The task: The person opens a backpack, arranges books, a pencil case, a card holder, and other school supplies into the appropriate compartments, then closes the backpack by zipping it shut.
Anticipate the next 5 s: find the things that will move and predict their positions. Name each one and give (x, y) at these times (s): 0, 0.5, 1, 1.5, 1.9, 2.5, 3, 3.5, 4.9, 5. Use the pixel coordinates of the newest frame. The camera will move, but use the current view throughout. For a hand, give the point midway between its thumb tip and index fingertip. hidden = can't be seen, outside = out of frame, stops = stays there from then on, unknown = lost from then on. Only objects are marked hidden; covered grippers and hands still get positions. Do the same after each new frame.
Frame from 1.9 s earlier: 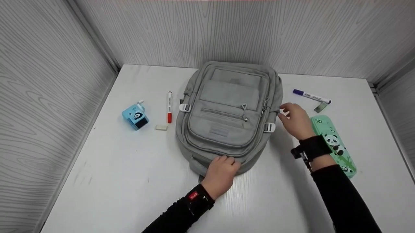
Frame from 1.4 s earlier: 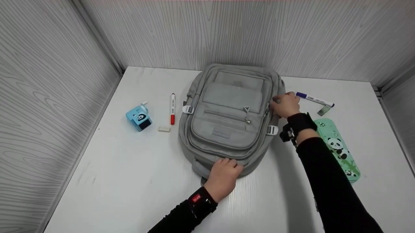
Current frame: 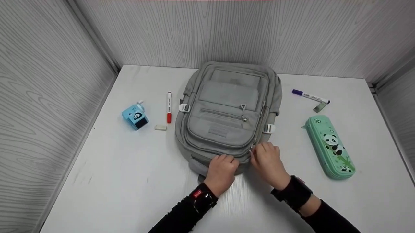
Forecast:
gray backpack: (228, 116) (228, 117) (228, 117) (228, 117) (229, 118) (234, 119) (238, 119) (241, 118) (245, 120) (245, 120)
left hand: (230, 161) (238, 157) (246, 160) (244, 157) (226, 158) (196, 151) (202, 152) (226, 159) (191, 113) (190, 112)
right hand: (251, 150) (244, 159) (250, 151) (245, 148) (251, 143) (271, 137) (277, 133) (237, 156) (246, 161) (246, 161)

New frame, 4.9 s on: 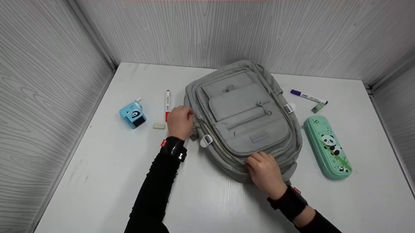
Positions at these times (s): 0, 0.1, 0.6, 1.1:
left hand: (190, 112) (189, 111) (150, 108) (140, 114)
right hand: (244, 160) (245, 160) (272, 148) (274, 147)

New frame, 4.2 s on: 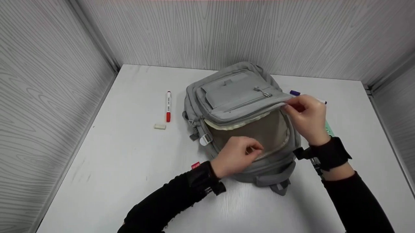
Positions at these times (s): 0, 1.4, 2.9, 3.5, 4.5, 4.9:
green panda pencil case: (329, 131) (322, 144) (255, 125) hidden hidden hidden
right hand: (284, 101) (324, 154) (254, 119) (254, 126) (263, 156) (261, 161)

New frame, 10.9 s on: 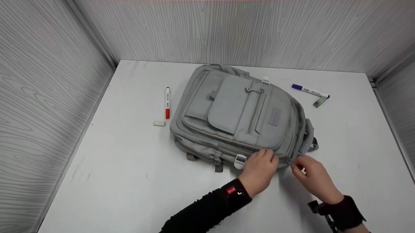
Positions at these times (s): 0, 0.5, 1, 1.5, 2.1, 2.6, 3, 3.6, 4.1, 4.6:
left hand: (269, 158) (260, 167) (253, 169) (234, 166) (199, 140) (196, 135) (234, 153) (233, 154) stops
right hand: (290, 164) (273, 183) (294, 158) (304, 135) (277, 160) (250, 170) (255, 165) (277, 136) (281, 111) (282, 104)

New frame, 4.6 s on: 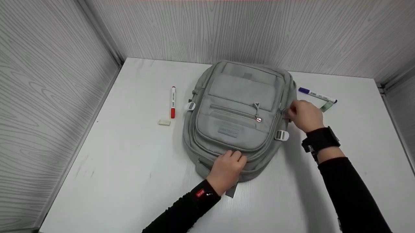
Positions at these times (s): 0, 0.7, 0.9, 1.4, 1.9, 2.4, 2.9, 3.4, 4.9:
left hand: (235, 158) (235, 159) (235, 158) (235, 158) (235, 158) (235, 158) (235, 154) (241, 154) (214, 147)
right hand: (289, 108) (278, 105) (279, 107) (278, 109) (280, 125) (262, 152) (243, 163) (246, 168) (254, 155)

